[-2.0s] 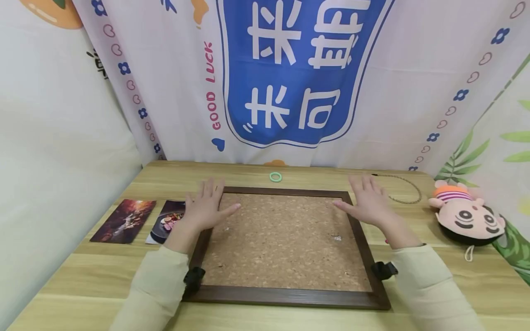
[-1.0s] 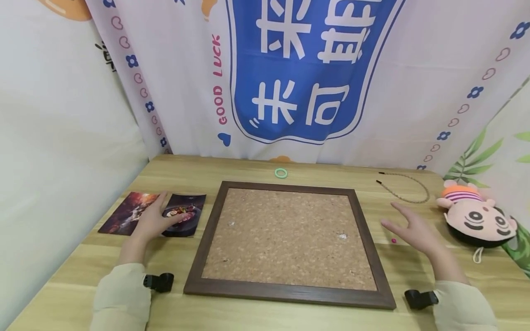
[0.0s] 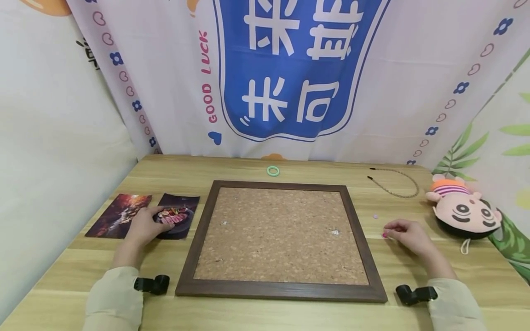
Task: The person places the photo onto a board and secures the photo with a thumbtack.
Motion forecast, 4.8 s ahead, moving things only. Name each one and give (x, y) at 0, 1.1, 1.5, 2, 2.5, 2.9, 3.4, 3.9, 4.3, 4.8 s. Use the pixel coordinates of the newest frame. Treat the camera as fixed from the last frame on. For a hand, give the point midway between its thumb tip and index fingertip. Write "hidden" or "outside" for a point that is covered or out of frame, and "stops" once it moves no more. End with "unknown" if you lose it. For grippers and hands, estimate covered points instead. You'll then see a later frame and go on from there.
steak dish photo: (176, 216) (181, 204) (211, 192) (261, 187) (298, 191) (318, 199) (325, 209) stops
bright pink thumbtack: (385, 236) (381, 220) (369, 214) (349, 197) (332, 176) (333, 176) (332, 184) (329, 191) stops
left hand: (161, 215) (160, 202) (189, 190) (240, 183) (276, 187) (296, 194) (304, 204) (306, 207) stops
right hand: (376, 229) (374, 220) (361, 207) (342, 189) (323, 170) (322, 171) (322, 179) (320, 185) (320, 188) (318, 190)

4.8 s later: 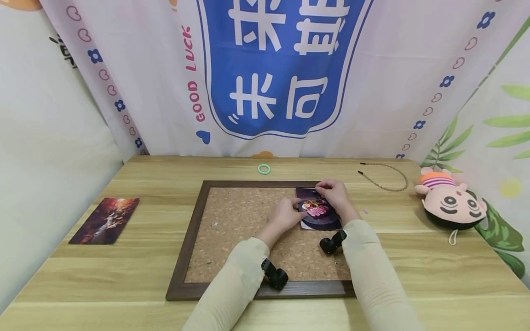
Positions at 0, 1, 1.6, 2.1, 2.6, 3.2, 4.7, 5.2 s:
right hand: (309, 187) (310, 187) (310, 187) (309, 188) (308, 190) (308, 192) (314, 179) (344, 171)

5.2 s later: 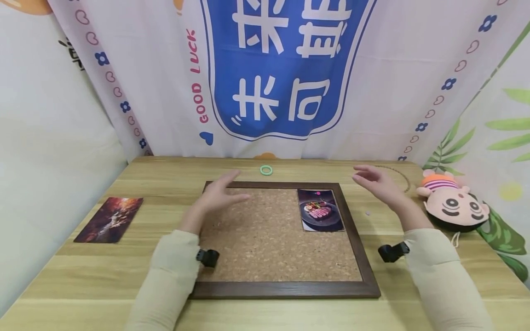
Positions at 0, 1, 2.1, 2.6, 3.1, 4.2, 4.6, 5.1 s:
red and purple scenic photo: (109, 220) (109, 220) (117, 224) (125, 224) (145, 204) (222, 203) (225, 209) (226, 210)
pale pink thumbtack: (368, 214) (368, 214) (366, 214) (368, 214) (362, 201) (290, 186) (265, 185) (239, 191)
left hand: (238, 183) (112, 202) (103, 222) (101, 225) (126, 203) (202, 197) (204, 202) (206, 205)
right hand: (346, 173) (365, 202) (359, 213) (361, 210) (354, 197) (284, 182) (257, 182) (232, 189)

